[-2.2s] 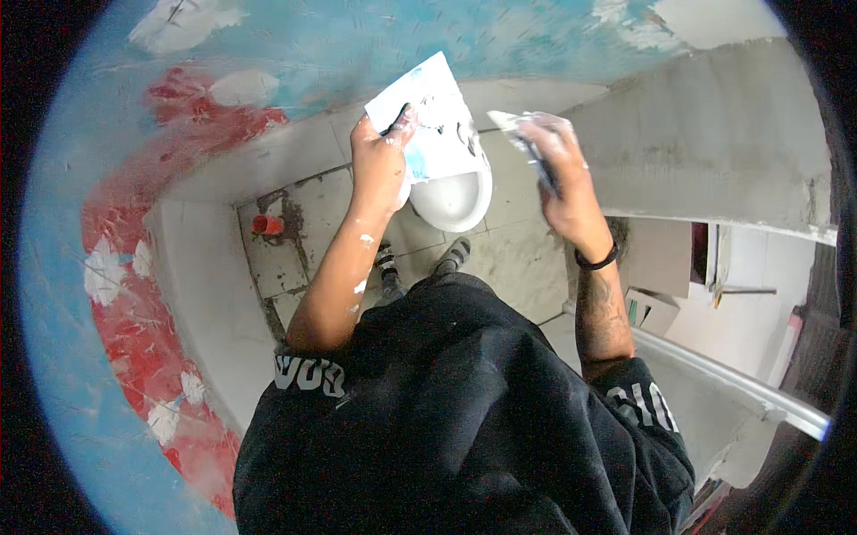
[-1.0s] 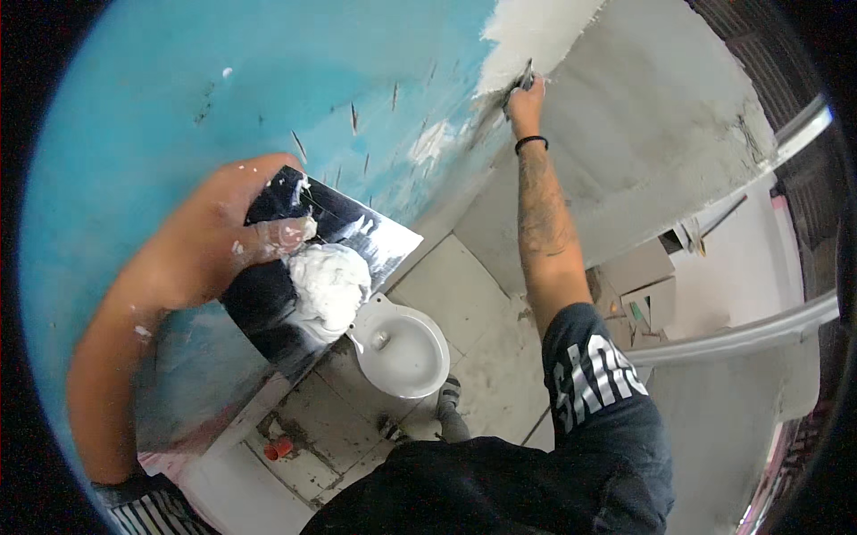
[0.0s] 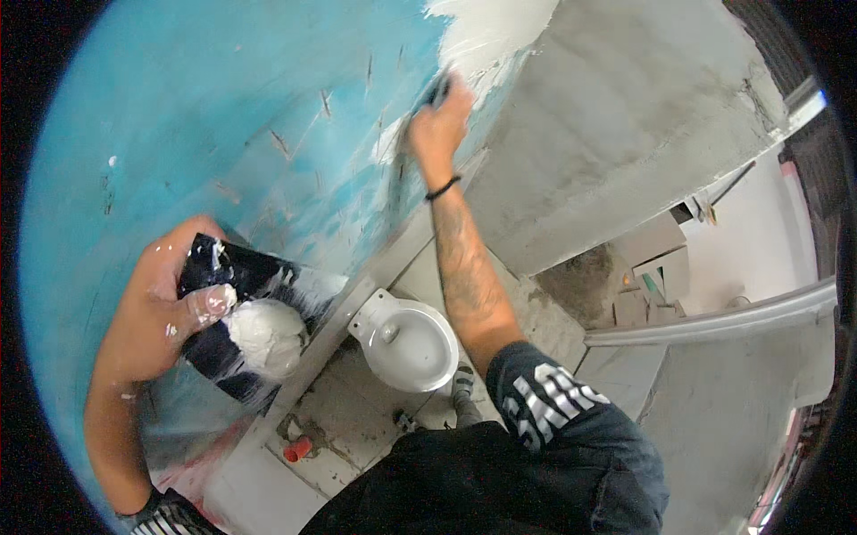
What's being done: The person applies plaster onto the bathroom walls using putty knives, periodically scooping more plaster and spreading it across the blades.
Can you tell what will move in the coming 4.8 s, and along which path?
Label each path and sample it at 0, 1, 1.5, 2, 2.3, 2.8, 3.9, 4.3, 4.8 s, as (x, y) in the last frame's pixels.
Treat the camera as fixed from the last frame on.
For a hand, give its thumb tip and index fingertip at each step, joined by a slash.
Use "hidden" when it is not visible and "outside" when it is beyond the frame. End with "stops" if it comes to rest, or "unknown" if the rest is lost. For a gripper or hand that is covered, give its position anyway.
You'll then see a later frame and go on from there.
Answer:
plaster-smeared blue steel putty blade: (257, 318) (268, 326) (264, 338) (274, 338) (312, 355) (387, 401) (487, 384) (465, 409) (399, 455)
plaster-smeared dark steel putty blade: (435, 94) (440, 75) (530, 58) (435, 76) (497, 336) (489, 442) (536, 393) (477, 392) (412, 461)
left hand: (244, 299)/(218, 272) (255, 307)/(240, 277) (252, 324)/(239, 285) (265, 311)/(254, 275) (285, 350)/(280, 321) (385, 418)/(353, 396) (462, 386)/(461, 372) (444, 396)/(450, 394) (388, 439)/(388, 441)
right hand: (436, 111)/(463, 78) (440, 92)/(468, 61) (529, 59)/(534, 45) (436, 110)/(459, 65) (516, 363)/(522, 298) (512, 445)/(481, 425) (568, 390)/(540, 385) (504, 390)/(475, 388) (428, 458)/(404, 460)

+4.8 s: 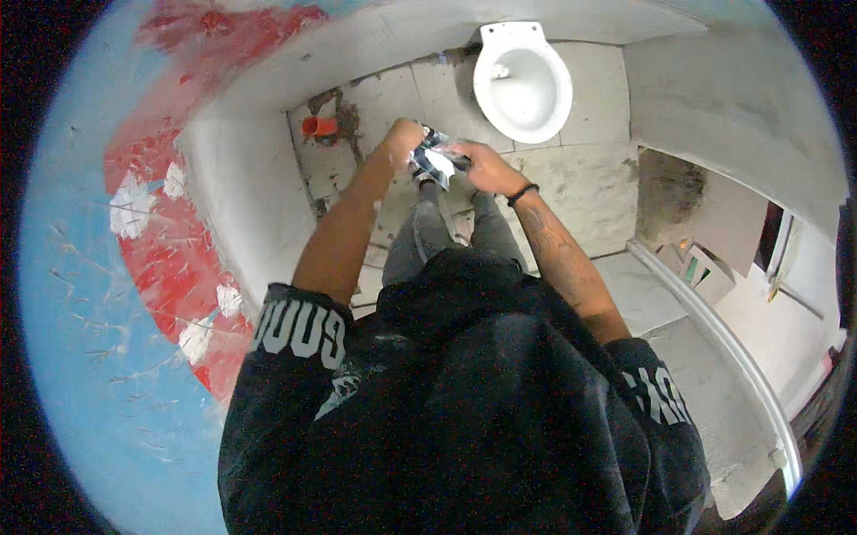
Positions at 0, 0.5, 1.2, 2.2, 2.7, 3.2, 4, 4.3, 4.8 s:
plaster-smeared blue steel putty blade: (426, 158) (363, 126) (228, 219) (382, 179) (457, 170) (448, 181) (454, 170) stops
plaster-smeared dark steel putty blade: (446, 158) (386, 193) (631, 207) (486, 176) (447, 142) (444, 162) (451, 155) stops
left hand: (428, 135)/(426, 137) (351, 110)/(355, 111) (212, 234)/(210, 223) (373, 181)/(375, 173) (452, 169)/(452, 168) (448, 177)/(442, 181) stops
right hand: (464, 166)/(439, 150) (411, 201)/(378, 169) (628, 237)/(667, 163) (495, 178)/(496, 150) (456, 146)/(452, 139) (476, 85)/(475, 82) (464, 71)/(471, 58) (463, 76)/(466, 67) (466, 62)/(469, 61)

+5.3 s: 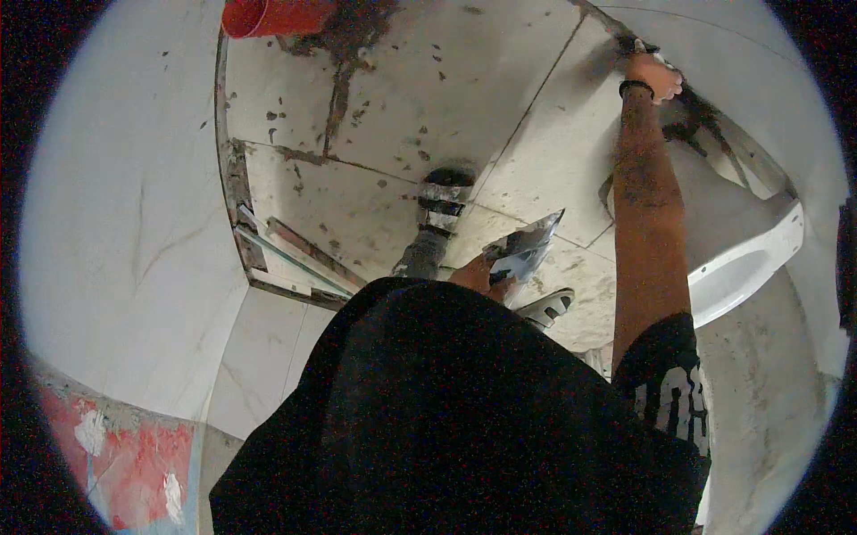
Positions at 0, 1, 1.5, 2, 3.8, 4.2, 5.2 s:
plaster-smeared blue steel putty blade: hidden hidden (472, 231) (524, 356) hidden (668, 434) (490, 466)
plaster-smeared dark steel putty blade: hidden hidden (481, 220) (581, 328) hidden (663, 432) (488, 465)
small white plaster-covered lump: (640, 48) (686, 85) (617, 268) (590, 486) (599, 457) (571, 448) (499, 449)
right hand: (642, 48)/(668, 80) (658, 89)/(666, 84) (618, 270)/(613, 253) (581, 465)/(582, 461) (594, 444)/(597, 443) (570, 432)/(569, 431) (502, 434)/(502, 433)

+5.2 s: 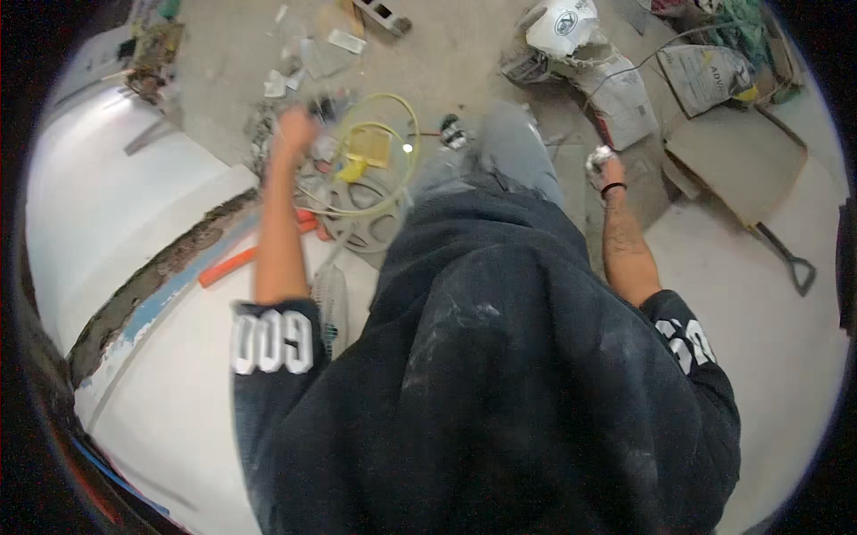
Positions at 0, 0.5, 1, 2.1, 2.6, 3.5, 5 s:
plaster-smeared blue steel putty blade: (321, 112) (356, 88) (317, 59) hidden hidden outside outside
plaster-smeared dark steel putty blade: (328, 104) (364, 80) hidden hidden hidden outside outside
small white plaster-covered lump: (599, 160) (593, 98) outside hidden outside (104, 70) (227, 88)
left hand: (321, 130)/(316, 121) (345, 79)/(343, 78) (333, 27)/(334, 30) outside unknown
right hand: (602, 159)/(598, 158) (581, 88)/(579, 85) outside unknown

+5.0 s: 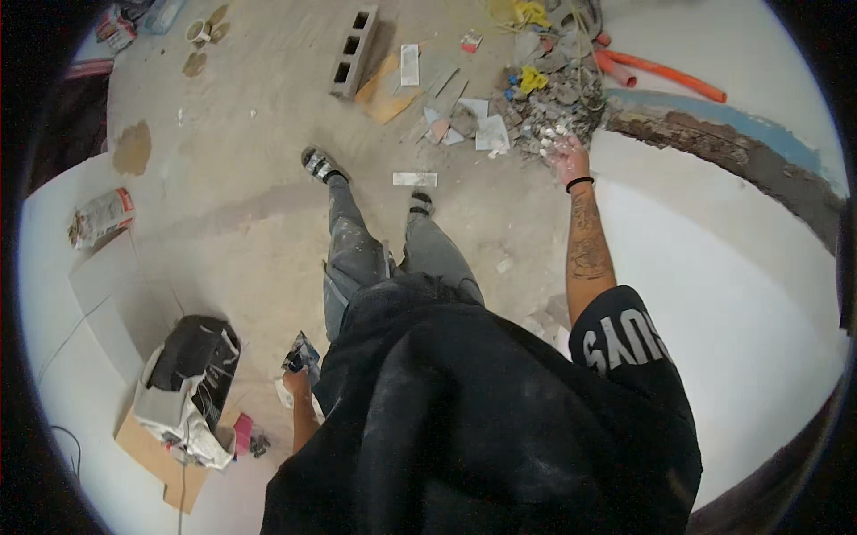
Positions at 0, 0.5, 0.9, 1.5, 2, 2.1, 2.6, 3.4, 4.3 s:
plaster-smeared blue steel putty blade: (303, 361) (166, 215) (282, 340) (143, 228) (118, 110) (130, 99) (199, 59) (184, 60) (186, 62)
plaster-smeared dark steel putty blade: (300, 350) (157, 194) (274, 333) (137, 223) (115, 106) (128, 94) (201, 57) (186, 60) (186, 61)
small white plaster-covered lump: (557, 140) (440, 93) (354, 73) (200, 49) (249, 15) (225, 33) (236, 30) hidden hidden
left hand: (306, 362)/(294, 364) (166, 219)/(162, 229) (277, 331)/(276, 334) (140, 226)/(142, 233) (116, 110)/(118, 115) (132, 99)/(133, 104) (188, 76)/(193, 74) (175, 73)/(180, 71) (176, 74)/(180, 73)
right hand: (561, 144)/(561, 132) (462, 151)/(464, 147) (348, 72)/(350, 77) (199, 45)/(204, 45) (252, 19)/(253, 18) (223, 34)/(229, 33) (234, 31)/(239, 27) (228, 47)/(233, 45) (230, 46)/(235, 44)

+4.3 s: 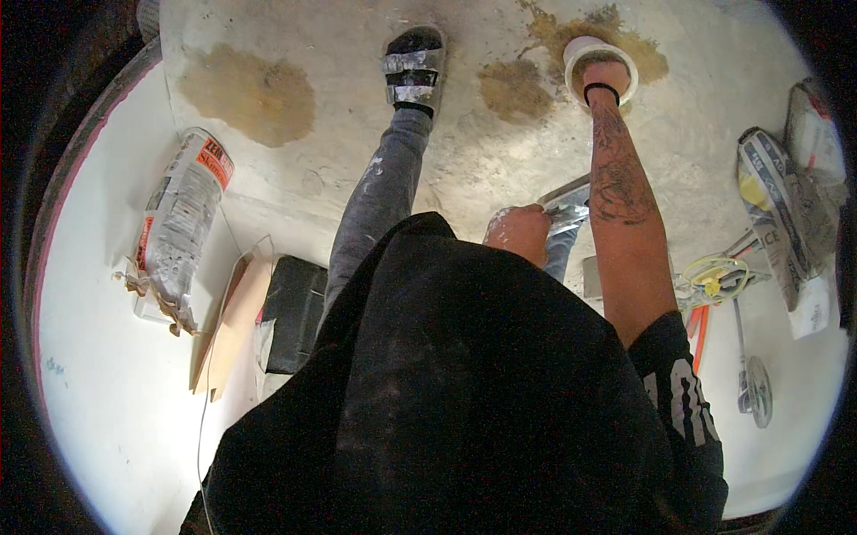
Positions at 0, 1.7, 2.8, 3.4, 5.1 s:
plaster-smeared blue steel putty blade: (566, 211) hidden (567, 211) (538, 265) hidden
plaster-smeared dark steel putty blade: (565, 194) hidden (566, 194) (617, 212) hidden
right hand: (594, 65)/(600, 67) (584, 57)/(592, 62) (583, 66)/(590, 69) (671, 262)/(671, 269) (661, 318)/(665, 320)

